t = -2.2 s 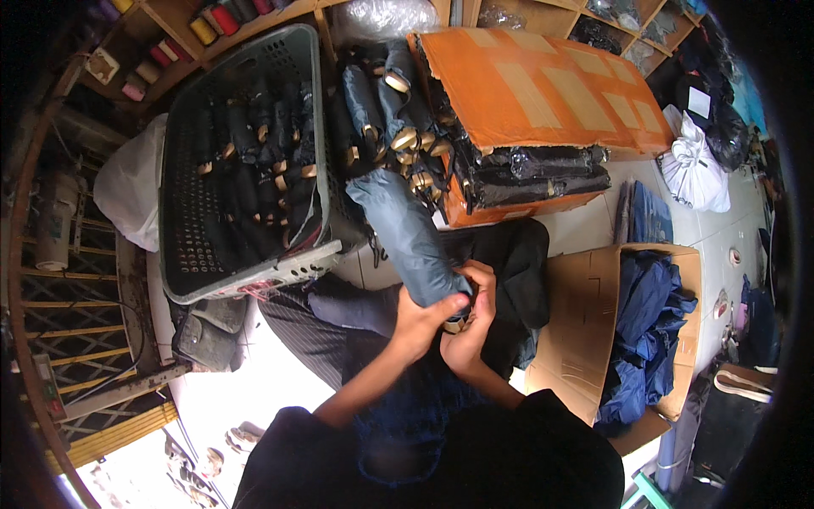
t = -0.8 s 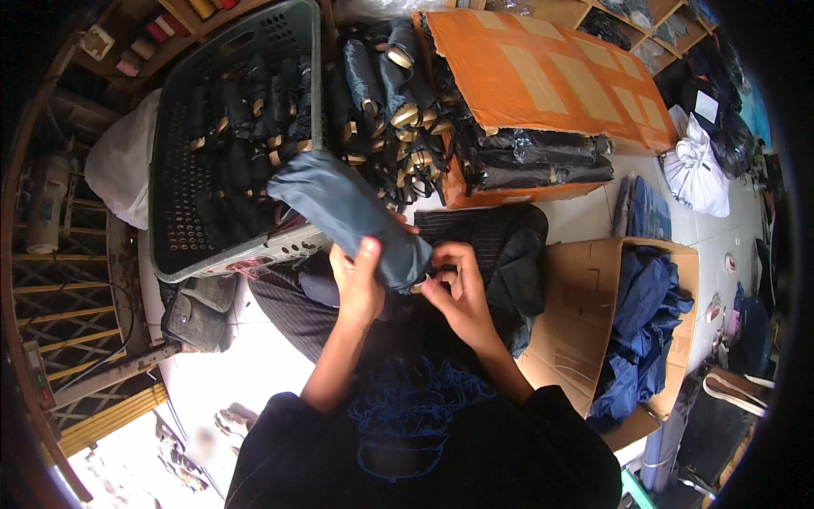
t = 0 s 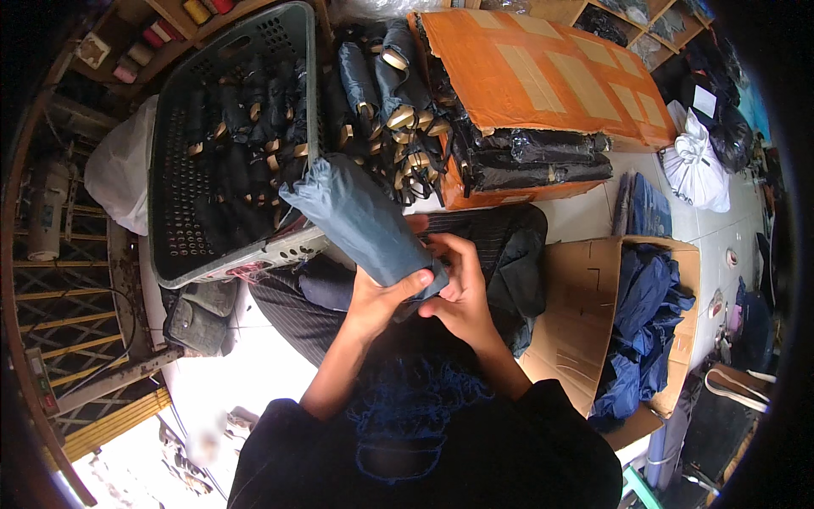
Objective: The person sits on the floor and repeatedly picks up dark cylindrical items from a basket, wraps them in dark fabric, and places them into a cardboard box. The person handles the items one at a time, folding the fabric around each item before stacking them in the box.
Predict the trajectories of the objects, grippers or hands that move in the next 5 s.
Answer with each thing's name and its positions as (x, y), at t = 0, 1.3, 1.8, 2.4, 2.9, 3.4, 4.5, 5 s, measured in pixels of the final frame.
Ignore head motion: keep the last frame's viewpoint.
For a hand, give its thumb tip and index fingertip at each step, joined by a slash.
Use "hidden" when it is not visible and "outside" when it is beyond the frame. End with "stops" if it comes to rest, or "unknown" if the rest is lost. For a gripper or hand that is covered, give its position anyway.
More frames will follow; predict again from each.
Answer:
folded umbrella in blue-grey sleeve: (365, 229) (448, 232) (431, 256) (410, 213) stops
blue-grey umbrella sleeve: hidden hidden hidden (519, 269) (519, 269) (471, 273) (424, 285) (409, 278)
left hand: (428, 272)/(412, 228) (422, 296)/(414, 273) (390, 292)/(385, 293) (382, 238)/(374, 219) (382, 238)/(372, 219) (432, 263)/(430, 250) (414, 283)/(410, 283) (405, 287)/(398, 286)
right hand: (416, 309)/(435, 244) (473, 208)/(436, 215) (448, 232)/(425, 240) (416, 214)/(402, 214) (443, 261)/(446, 245) (486, 264)/(492, 260) (429, 291)/(434, 270) (421, 285)/(414, 265)

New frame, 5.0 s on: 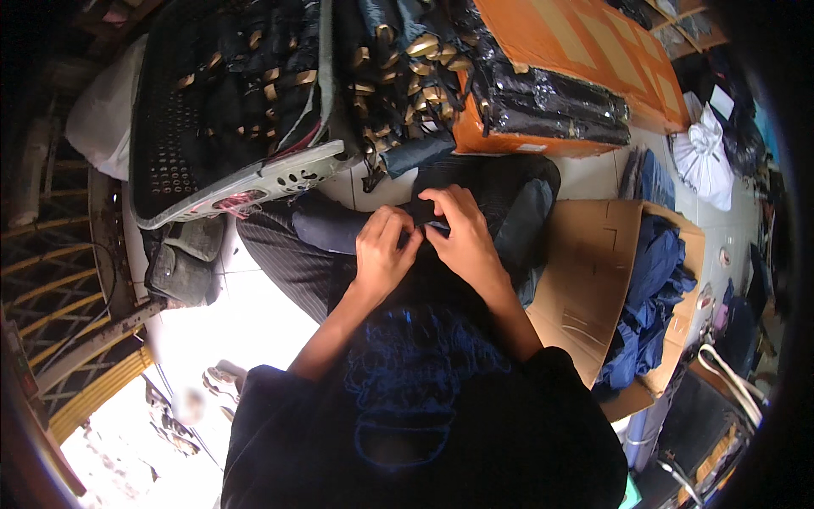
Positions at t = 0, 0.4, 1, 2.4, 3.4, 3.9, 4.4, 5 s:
blue-grey umbrella sleeve: (420, 216) (419, 196) (413, 173) (433, 195) (407, 205) (412, 202) (415, 204) (427, 200)
dark folded umbrella with gold handle: hidden hidden (199, 112) (429, 247) (453, 275) (463, 265) (464, 256) (469, 266)
left hand: (414, 227)/(407, 225) (407, 226)/(396, 220) (206, 116)/(210, 94) (439, 260)/(428, 221) (412, 232)/(411, 222) (414, 240)/(417, 229) (418, 241)/(422, 226) (425, 238)/(424, 231)
right hand: (432, 225)/(428, 201) (439, 213)/(448, 204) (433, 196)/(433, 202) (443, 229)/(443, 223) (446, 278)/(435, 240) (456, 264)/(443, 225) (459, 253)/(452, 219) (463, 274)/(450, 221)

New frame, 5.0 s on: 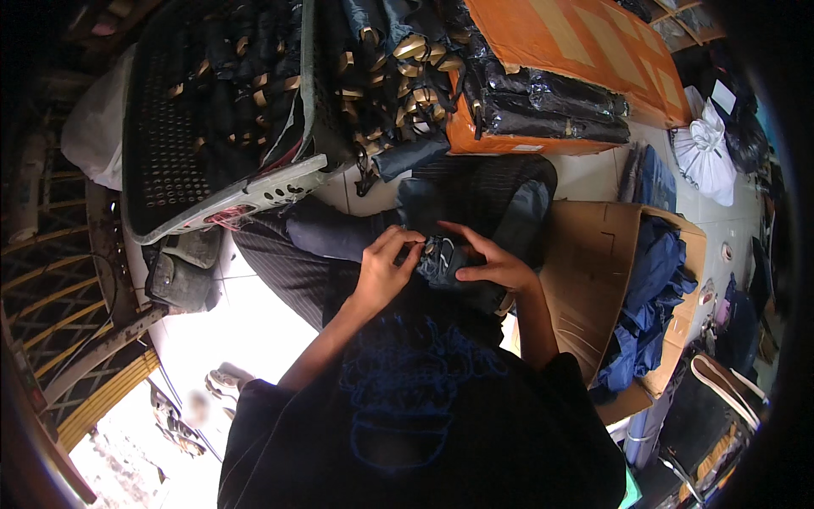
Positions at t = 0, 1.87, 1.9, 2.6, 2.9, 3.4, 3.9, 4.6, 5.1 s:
blue-grey umbrella sleeve: (420, 206) (401, 202) (400, 201) (395, 198) (363, 201) (365, 208) (365, 206) (411, 195) (406, 201)
dark folded umbrella with gold handle: (463, 272) (447, 276) (447, 275) (435, 264) (419, 256) (416, 254) (411, 250) (421, 262) (419, 263)
left hand: (418, 245)/(417, 238) (405, 257)/(403, 249) (406, 259)/(404, 251) (395, 255)/(391, 246) (387, 239)/(381, 214) (366, 243)/(389, 215) (377, 258)/(397, 226) (424, 248)/(419, 237) (414, 224)/(426, 214)
right hand: (456, 280)/(444, 226) (441, 249)/(444, 221) (441, 248)/(445, 221) (424, 253)/(442, 222) (409, 272)/(420, 236) (400, 272)/(424, 237) (396, 273)/(419, 231) (428, 240)/(431, 220) (420, 278)/(422, 256)

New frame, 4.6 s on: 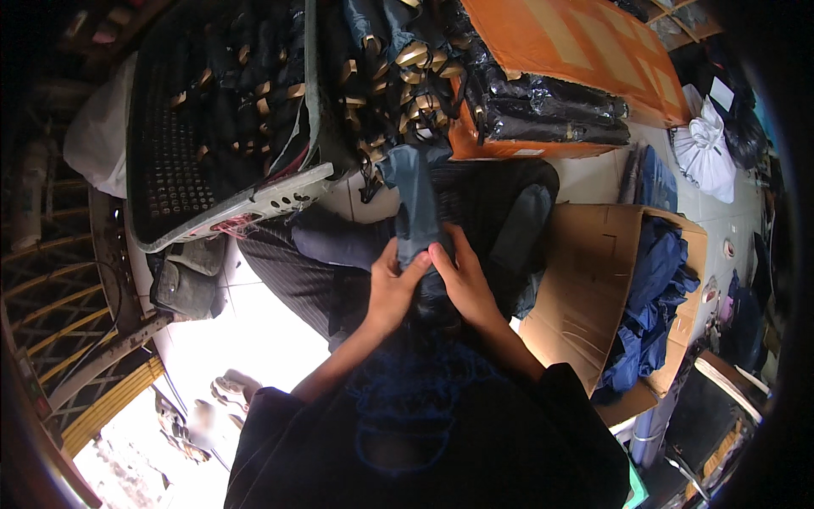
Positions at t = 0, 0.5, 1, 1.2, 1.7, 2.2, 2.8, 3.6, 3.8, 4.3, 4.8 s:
blue-grey umbrella sleeve: (415, 201) (409, 207) (384, 208) (380, 207) (393, 188) (403, 182) (426, 172) (480, 196) (454, 197) (418, 166) (417, 162)
dark folded umbrella with gold handle: (426, 267) (423, 268) (418, 273) (413, 264) (415, 234) (422, 218) (435, 199) (480, 215) (456, 212) (414, 169) (412, 163)
blue-grey umbrella sleeve: hidden hidden hidden hidden hidden hidden (543, 205) (543, 205) (543, 205) (543, 205) (512, 225)
left hand: (428, 253)/(423, 243) (418, 230)/(429, 220) (415, 252)/(424, 218) (411, 237)/(419, 205) (420, 211)/(432, 180) (454, 237)/(453, 205) (471, 238)/(476, 205) (507, 277)/(503, 240) (490, 275)/(489, 242) (398, 200)/(385, 166) (433, 203)/(429, 179)
right hand: (432, 246)/(434, 226) (425, 284)/(426, 261) (427, 288)/(416, 282) (424, 281)/(414, 282) (439, 263)/(441, 231) (430, 278)/(461, 247) (435, 273)/(466, 241) (542, 232)/(500, 206) (518, 222)/(480, 206) (442, 199)/(443, 188) (510, 241)/(525, 235)

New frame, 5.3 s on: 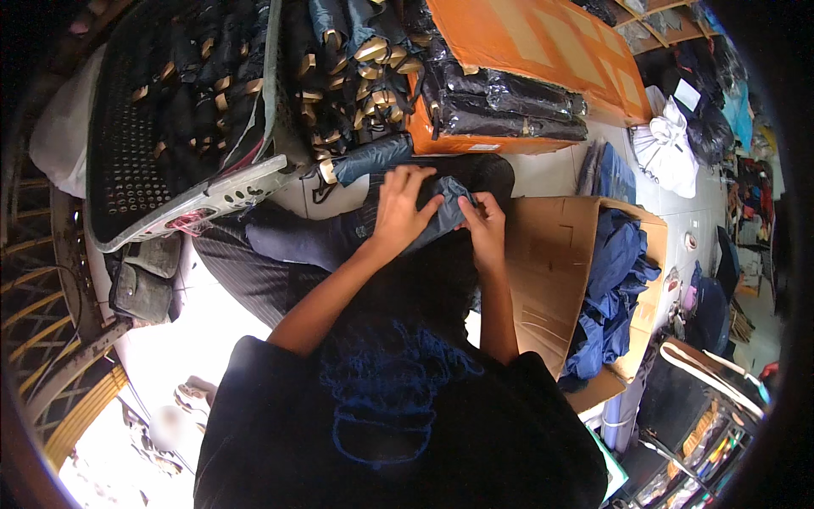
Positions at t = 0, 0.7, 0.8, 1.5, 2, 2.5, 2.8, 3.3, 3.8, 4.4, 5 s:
blue-grey umbrella sleeve: (439, 211) (358, 245) (352, 242) (327, 250) (305, 238) (347, 177) (368, 187) (369, 185) (387, 193) (376, 201) (389, 211)
dark folded umbrella with gold handle: hidden hidden hidden hidden hidden hidden (175, 136) (148, 125) (455, 226) (427, 253) (437, 253)
left hand: (436, 198)/(432, 174) (374, 229)/(360, 219) (366, 227)/(353, 217) (333, 217)/(325, 218) (294, 204)/(299, 200) (183, 160)/(187, 148) (174, 183)/(184, 165) (129, 150)/(117, 138) (382, 275)/(376, 263) (354, 224)/(350, 205) (393, 253)/(394, 243)
right hand: (460, 201)/(461, 199) (392, 219)/(400, 220) (383, 228)/(393, 221) (376, 201)/(370, 200) (365, 189)/(365, 188) (389, 185)/(387, 192) (407, 194)/(409, 201) (390, 196)/(387, 182) (484, 221)/(425, 196) (430, 256)/(411, 233) (442, 252)/(424, 239)

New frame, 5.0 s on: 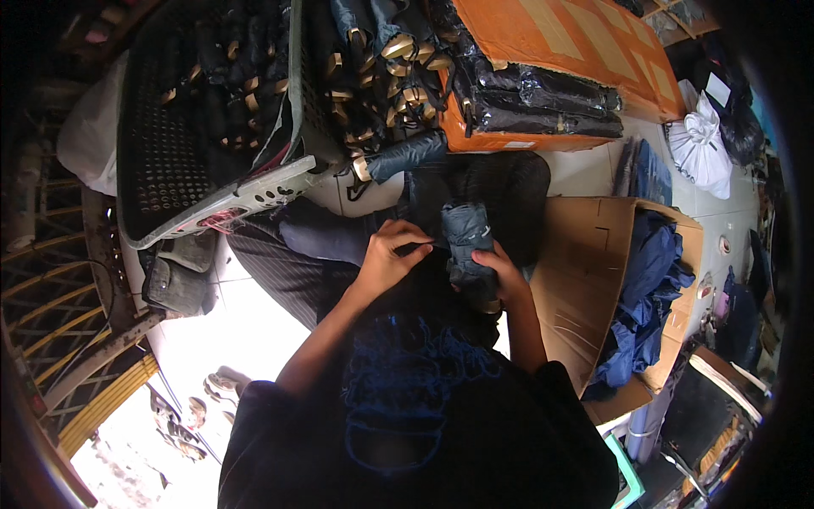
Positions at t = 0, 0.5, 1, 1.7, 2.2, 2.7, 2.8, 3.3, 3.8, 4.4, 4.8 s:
blue-grey umbrella sleeve: (422, 210) (436, 211) (440, 211) (422, 209) (407, 209) (400, 203) (398, 198) (414, 194) (397, 198) (411, 185) (413, 177)
dark folded umbrella with gold handle: (471, 252) (470, 292) (468, 293) (470, 275) (464, 273) (458, 267) (456, 267) (458, 264) (455, 267) (451, 274) (448, 270)
left hand: (426, 252)/(428, 242) (434, 249)/(440, 241) (424, 260)/(437, 246) (418, 248)/(421, 242) (422, 246)/(423, 240) (432, 233)/(432, 222) (434, 232)/(436, 220) (433, 224)/(382, 188) (437, 232)/(436, 216) (434, 246)/(440, 243) (437, 234)/(433, 207)
right hand: (475, 251)/(458, 238) (485, 270)/(454, 285) (470, 277)/(457, 282) (483, 254)/(461, 240) (473, 252)/(461, 236) (453, 253)/(454, 221) (449, 255)/(453, 213) (455, 254)/(457, 207) (453, 262)/(454, 203) (459, 254)/(446, 222) (455, 250)/(438, 217)

